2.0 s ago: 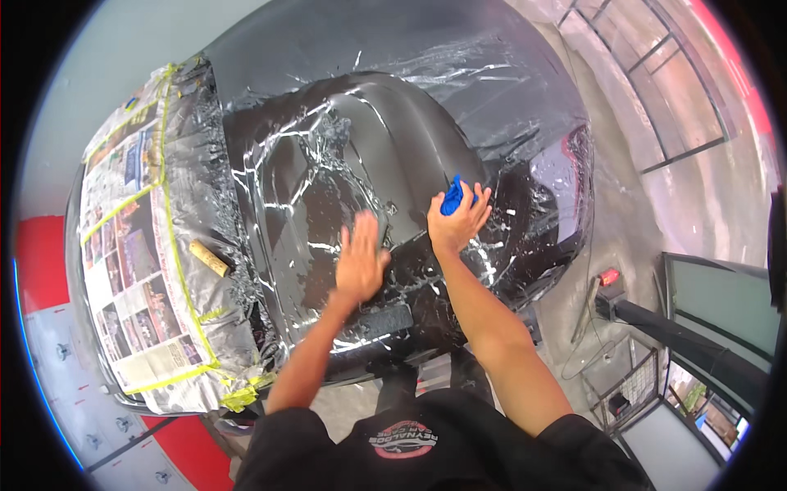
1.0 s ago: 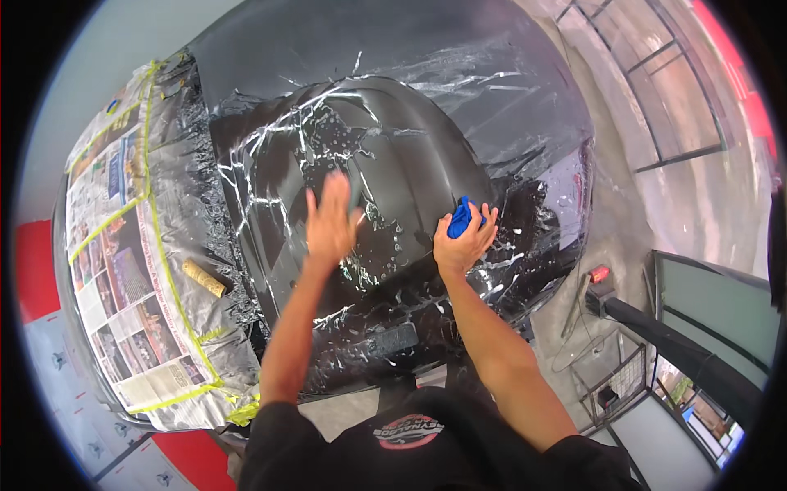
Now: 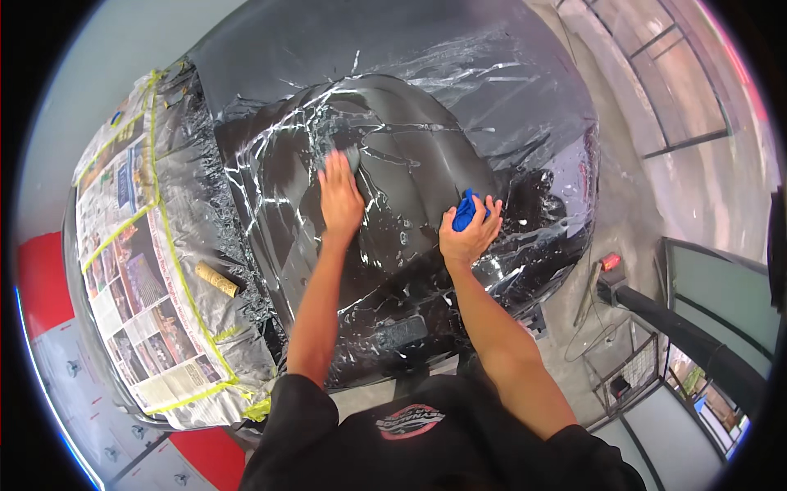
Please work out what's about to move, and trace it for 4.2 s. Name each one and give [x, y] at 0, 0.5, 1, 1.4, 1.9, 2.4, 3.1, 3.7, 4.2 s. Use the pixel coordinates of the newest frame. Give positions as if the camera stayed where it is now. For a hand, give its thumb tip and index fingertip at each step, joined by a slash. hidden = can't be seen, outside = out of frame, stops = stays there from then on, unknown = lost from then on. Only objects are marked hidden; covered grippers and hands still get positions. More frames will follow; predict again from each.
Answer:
grey sandpaper pad: [346, 161] [368, 203] [371, 224] [353, 221] [331, 190] [303, 149] [349, 213] [302, 142] [323, 162]
left hand: [350, 181]/[342, 157] [364, 209]/[359, 184] [364, 221]/[359, 196] [356, 225]/[350, 201] [328, 201]/[324, 180] [311, 168]/[305, 149] [348, 228]/[346, 203] [307, 156]/[301, 143] [325, 177]/[319, 156]

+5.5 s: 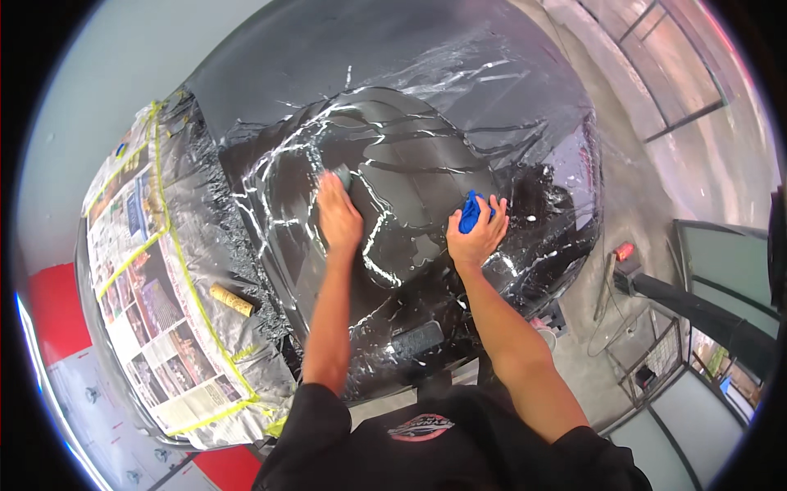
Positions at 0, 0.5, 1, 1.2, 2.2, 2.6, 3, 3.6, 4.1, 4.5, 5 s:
grey sandpaper pad: [339, 180] [378, 204] [400, 237] [316, 150] [320, 138] [309, 149] [325, 155] [317, 156] [323, 160] [318, 170] [324, 205]
left hand: [348, 196]/[338, 174] [375, 221]/[367, 194] [389, 241]/[390, 213] [333, 171]/[326, 151] [334, 157]/[325, 138] [320, 165]/[314, 146] [335, 176]/[332, 155] [325, 177]/[319, 154] [332, 177]/[325, 156] [330, 191]/[322, 169] [342, 221]/[323, 200]

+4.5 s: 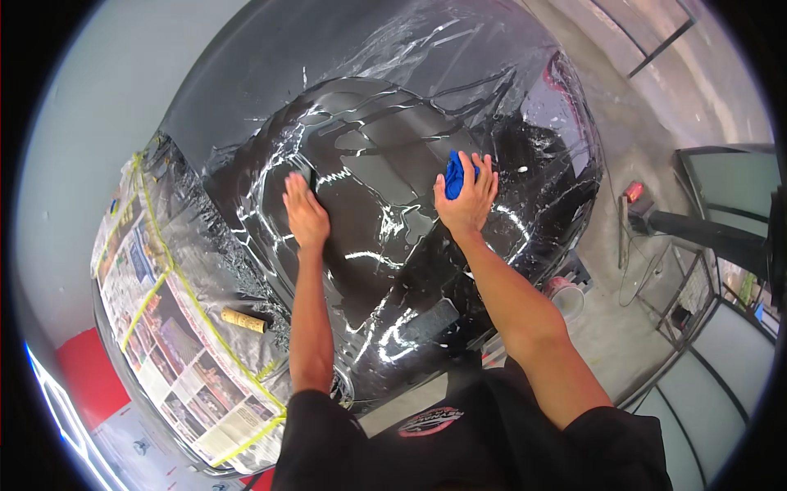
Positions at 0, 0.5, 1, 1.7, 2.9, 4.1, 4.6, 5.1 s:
blue cloth: [455, 176] [456, 173] [366, 260] [432, 211] [437, 211] [435, 216] [431, 216] [428, 215]
grey sandpaper pad: [303, 178] [316, 210] [328, 234] [364, 247] [350, 206] [308, 178] [307, 160] [294, 148]
left hand: [319, 195]/[306, 176] [337, 222]/[314, 205] [356, 246]/[328, 228] [381, 262]/[359, 234] [365, 224]/[339, 201] [331, 191]/[309, 171] [327, 176]/[308, 156] [316, 161]/[296, 144]
right hand: [442, 176]/[463, 151] [444, 170]/[454, 153] [351, 248]/[364, 253] [423, 201]/[436, 194] [439, 202]/[442, 186] [438, 208]/[442, 191] stops

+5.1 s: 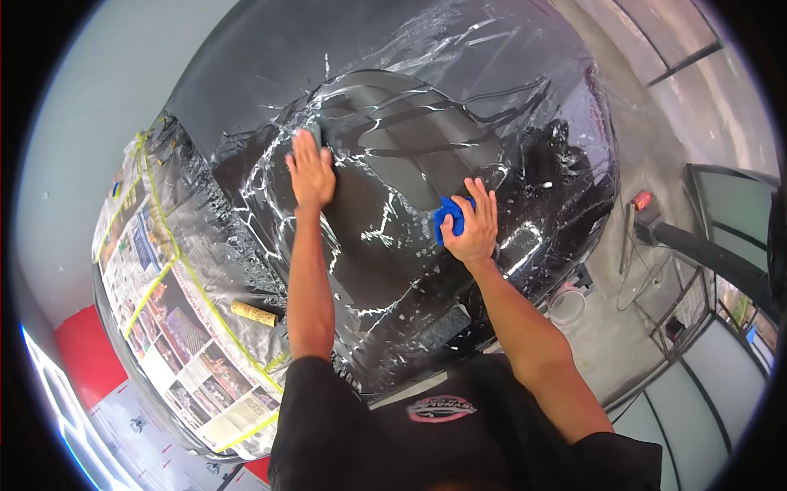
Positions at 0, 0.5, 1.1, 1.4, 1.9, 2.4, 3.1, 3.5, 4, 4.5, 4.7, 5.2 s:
blue cloth: [448, 220] [446, 219] [447, 220] [456, 222] [452, 223] [453, 221] [455, 219] [450, 218] [448, 216] [454, 215] [466, 213] [464, 201]
grey sandpaper pad: [311, 137] [294, 148] [304, 122] [380, 163] [383, 146] [355, 148] [337, 155] [309, 171] [287, 195] [280, 212] [353, 275] [363, 288]
left hand: [334, 153]/[314, 133] [316, 158]/[292, 142] [330, 134]/[306, 120] [395, 185]/[376, 155] [398, 167]/[380, 137] [372, 168]/[351, 141] [362, 177]/[338, 154] [328, 186]/[307, 165] [317, 205]/[292, 191] [312, 221]/[285, 210] [371, 279]/[342, 261] [377, 298]/[349, 279]
right hand: [451, 214]/[457, 195] [448, 214]/[453, 196] [450, 217]/[454, 199] [458, 217]/[464, 198] [453, 219]/[459, 201] [453, 218]/[458, 199] [456, 215]/[461, 198] [452, 214]/[457, 196] [454, 209]/[459, 191] [457, 206]/[462, 190] [469, 204]/[473, 188] [463, 195]/[468, 179]

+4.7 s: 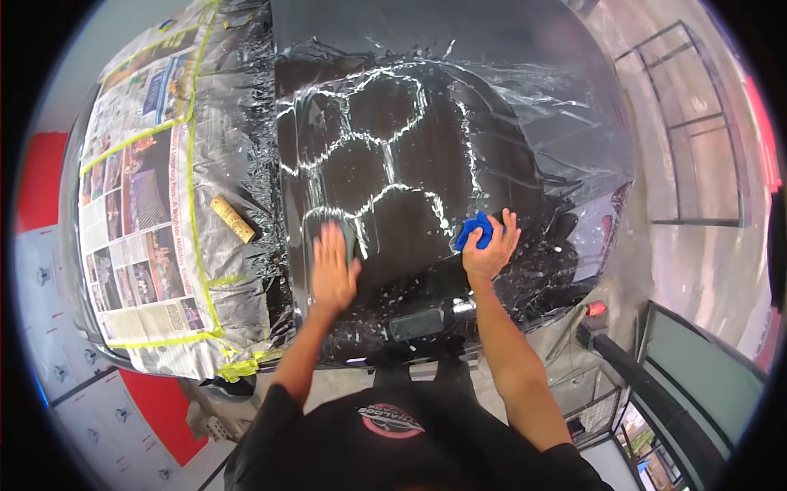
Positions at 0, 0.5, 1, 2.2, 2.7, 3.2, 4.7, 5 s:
blue cloth: [475, 231] [478, 220] [425, 248] [315, 280] [305, 174] [314, 95] [453, 206] [450, 209]
grey sandpaper pad: [341, 237] [345, 254] hidden [304, 328] [311, 335] [311, 340] [305, 190] [301, 191]
left hand: [356, 249]/[337, 218] [353, 269]/[336, 238] [307, 370]/[299, 355] [311, 341]/[297, 327] [315, 347]/[302, 331] [315, 352]/[304, 336] [307, 203]/[298, 183] [306, 209]/[293, 183]
right hand: [481, 225]/[491, 213] [481, 214]/[491, 203] [423, 244]/[417, 235] [313, 278]/[298, 271] [301, 176]/[289, 166] [304, 98]/[306, 80] [449, 202]/[460, 184] [447, 202]/[458, 183]

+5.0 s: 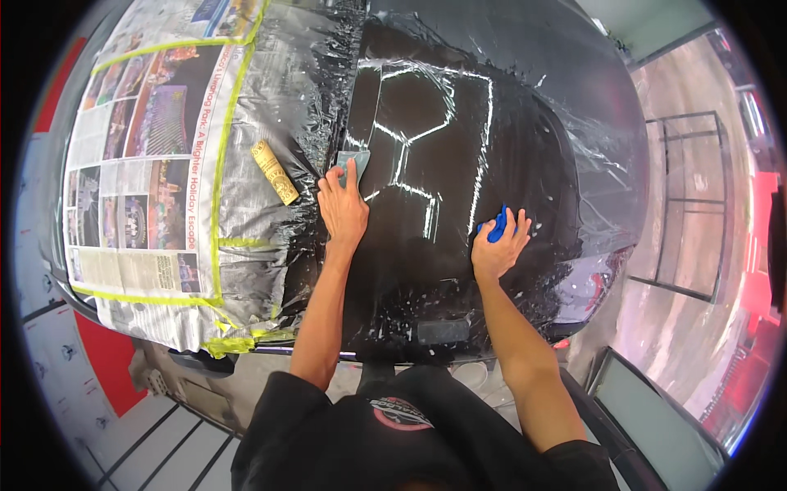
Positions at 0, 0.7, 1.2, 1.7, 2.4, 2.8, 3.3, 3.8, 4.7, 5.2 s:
grey sandpaper pad: [353, 163] [350, 151] [350, 158] [347, 144] [351, 149] [351, 159] [369, 231] [390, 249] [426, 277] [409, 313]
left hand: [351, 184]/[349, 152] [350, 176]/[346, 146] [348, 177]/[346, 149] [344, 173]/[344, 145] [348, 174]/[347, 144] [351, 176]/[350, 150] [370, 239]/[364, 222] [402, 253]/[384, 237] [423, 286]/[427, 268] [410, 309]/[415, 303]

